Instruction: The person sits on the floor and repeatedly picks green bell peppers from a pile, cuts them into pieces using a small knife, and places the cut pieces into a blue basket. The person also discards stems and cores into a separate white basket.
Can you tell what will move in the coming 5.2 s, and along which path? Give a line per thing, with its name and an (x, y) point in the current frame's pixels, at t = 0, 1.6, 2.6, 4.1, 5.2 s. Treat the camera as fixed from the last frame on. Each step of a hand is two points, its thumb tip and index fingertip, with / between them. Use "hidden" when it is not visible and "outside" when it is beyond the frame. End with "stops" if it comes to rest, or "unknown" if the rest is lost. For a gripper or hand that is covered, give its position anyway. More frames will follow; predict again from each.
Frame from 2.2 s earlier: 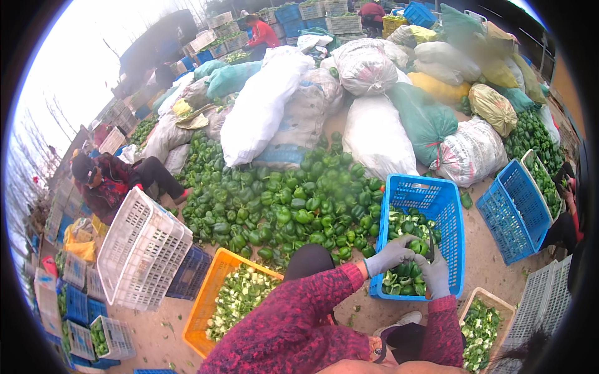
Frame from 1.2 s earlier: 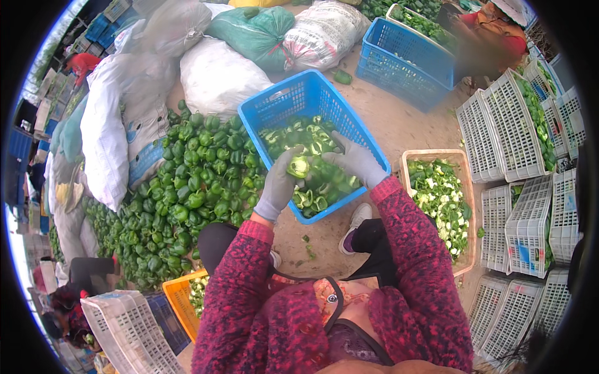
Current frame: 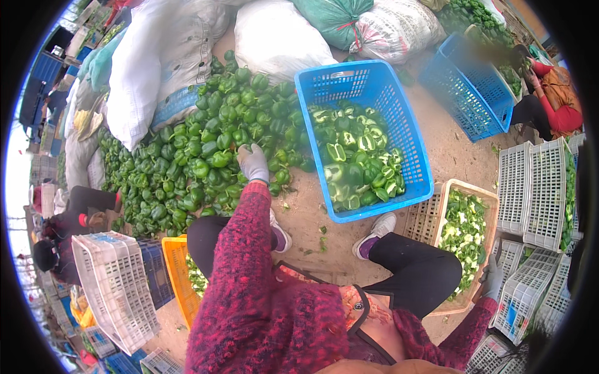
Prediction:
small knife with wooden handle: (497, 256) (366, 175) (427, 170) (373, 172) (392, 166)
green bell pepper: (245, 150) (362, 164) hidden hidden hidden
green bell pepper: hidden hidden (210, 150) (362, 158) (374, 169)
left hand: (256, 144)/(246, 145) (355, 157)/(366, 164) (229, 170)/(218, 152) (357, 151)/(368, 159) (371, 159)/(375, 161)
right hand: (492, 255)/(488, 258) (370, 183)/(370, 182) (424, 178)/(416, 171) (374, 178)/(375, 180) (374, 168)/(378, 166)

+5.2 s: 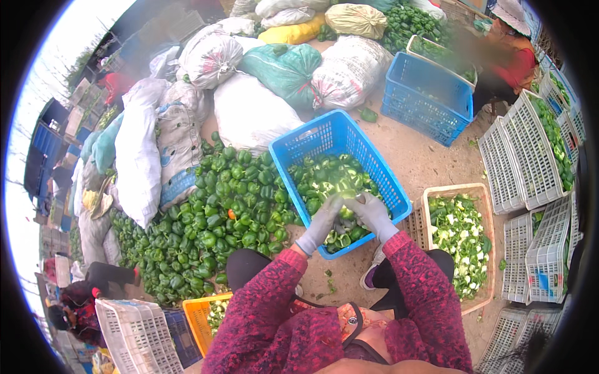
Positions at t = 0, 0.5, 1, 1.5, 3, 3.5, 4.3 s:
small knife with wooden handle: (358, 197) (368, 186) (494, 265) (483, 210) (343, 214) (350, 214) (351, 206)
green bell pepper: hidden hidden (275, 245) (277, 231) (326, 195) (335, 197) (341, 205)
left hand: (338, 197)/(345, 199) (328, 197)/(342, 196) (233, 217)/(238, 214) (287, 241)/(281, 232) (313, 189)/(332, 194) (335, 195)/(339, 197) (336, 202)/(340, 199)
right hand: (342, 204)/(348, 202) (361, 193)/(363, 196) (486, 263)/(487, 266) (471, 218)/(471, 212) (341, 222)/(343, 222) (343, 217)/(349, 220) (339, 216)/(347, 206)

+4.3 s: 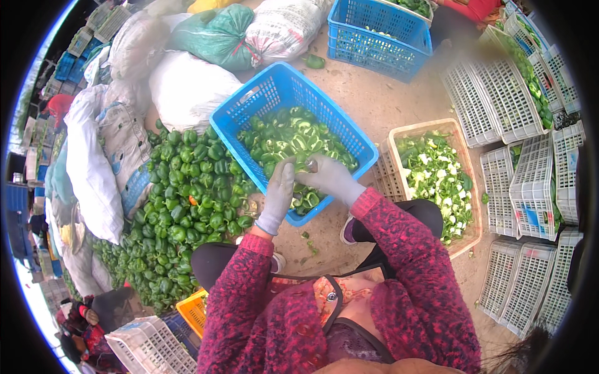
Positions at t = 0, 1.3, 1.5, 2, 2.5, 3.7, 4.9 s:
small knife with wooden handle: (308, 165) (478, 174) (486, 179) (308, 155) (322, 182) (311, 177) (492, 202)
green bell pepper: hidden (207, 202) (208, 204) (219, 185) (300, 202) (293, 173) hidden
left hand: (290, 166)/(295, 159) (209, 205)/(207, 210) (213, 203)/(206, 213) (224, 185)/(216, 182) (299, 209)/(296, 190) (285, 183)/(284, 161) (205, 194)/(193, 188)
right hand: (297, 179)/(304, 166) (473, 173)/(475, 181) (478, 178)/(476, 187) (306, 173)/(309, 167) (316, 199)/(318, 197) (301, 178)/(305, 183) (490, 188)/(490, 195)

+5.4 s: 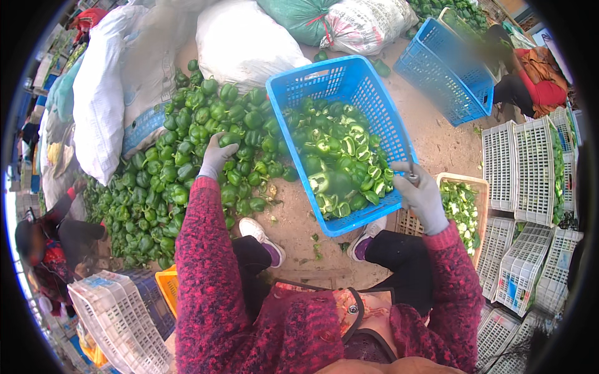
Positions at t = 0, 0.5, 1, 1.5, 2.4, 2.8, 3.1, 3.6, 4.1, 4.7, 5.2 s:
small knife with wooden handle: (412, 172) (340, 204) (359, 192) (375, 181) (378, 175) (487, 192) (492, 271) (498, 197) (357, 218) (353, 201) (354, 187)
large green bell pepper: (229, 141) (332, 179) (345, 182) (360, 188) (359, 193) (353, 160) hidden hidden hidden hidden hidden
green bell pepper: hidden hidden hidden hidden hidden hidden (218, 177) (227, 180) (347, 205) (341, 187) (353, 185)
left hand: (237, 148)/(227, 134) (336, 199)/(323, 162) (341, 193)/(336, 162) (347, 199)/(355, 164) (364, 186)/(357, 178) (343, 150)/(344, 145) (232, 178)/(216, 174) (235, 178)/(228, 176) (339, 190)/(354, 190) (336, 176)/(340, 172) (343, 174)/(359, 180)
right hand: (397, 183)/(397, 173) (347, 220)/(347, 214) (353, 206)/(348, 206) (361, 190)/(362, 176) (369, 186)/(368, 180) (481, 192)/(475, 188) (490, 259)/(487, 264) (486, 203)/(481, 191) (351, 229)/(355, 222) (349, 207)/(351, 207) (352, 200)/(350, 202)

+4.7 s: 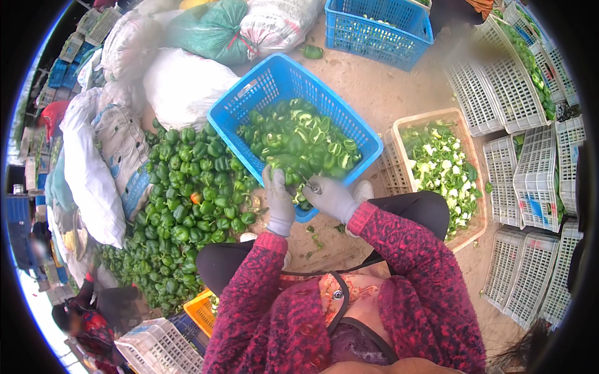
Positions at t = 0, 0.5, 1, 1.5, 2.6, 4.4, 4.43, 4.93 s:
small knife with wooden handle: (308, 183) (307, 170) (317, 160) (313, 169) (447, 129) (324, 152) (324, 152) (314, 169)
green bell pepper: (286, 176) (295, 169) (297, 180) (296, 186) hidden hidden hidden hidden
small green bell pepper: hidden hidden hidden hidden (224, 203) (284, 175) (285, 174) (301, 177)
left hand: (275, 169)/(283, 163) (283, 164)/(300, 163) (287, 169)/(310, 174) (300, 180)/(304, 176) (222, 197)/(224, 203) (274, 169)/(275, 152) (273, 169)/(275, 151) (306, 185)/(291, 151)
right hand: (304, 190)/(310, 189) (308, 182)/(311, 185) (308, 172)/(308, 164) (309, 183)/(311, 181) (433, 139)/(432, 130) (311, 167)/(312, 169) (314, 164)/(315, 166) (300, 180)/(305, 170)

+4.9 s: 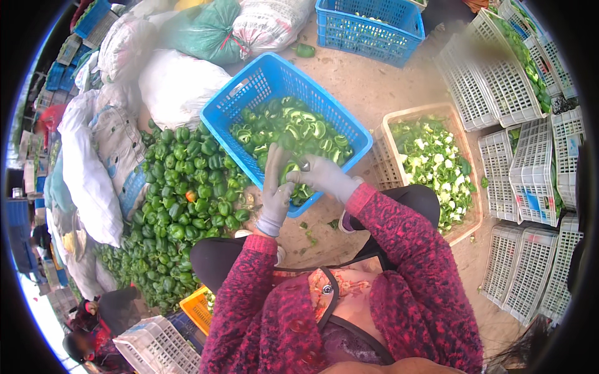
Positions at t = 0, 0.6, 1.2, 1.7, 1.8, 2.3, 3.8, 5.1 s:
small knife with wooden handle: (302, 164) (303, 170) (317, 159) (436, 120) (479, 147) (482, 188) (310, 159) (383, 125)
small green bell pepper: (289, 172) (290, 180) (291, 177) (270, 151) hidden hidden hidden hidden
green bell pepper: hidden hidden hidden hidden hidden (171, 179) (275, 163) (285, 160)
left hand: (293, 180)/(279, 146) (289, 172)/(289, 171) (274, 165)/(285, 164) (259, 137)/(266, 138) (238, 142)/(241, 140) (184, 184)/(172, 170) (270, 168)/(271, 152) (260, 154)/(281, 151)
right hand: (289, 175)/(294, 165) (295, 178)/(300, 175) (307, 166)/(304, 165) (422, 126)/(418, 117) (475, 140)/(473, 126) (484, 170)/(480, 171) (300, 166)/(295, 170) (371, 128)/(368, 134)

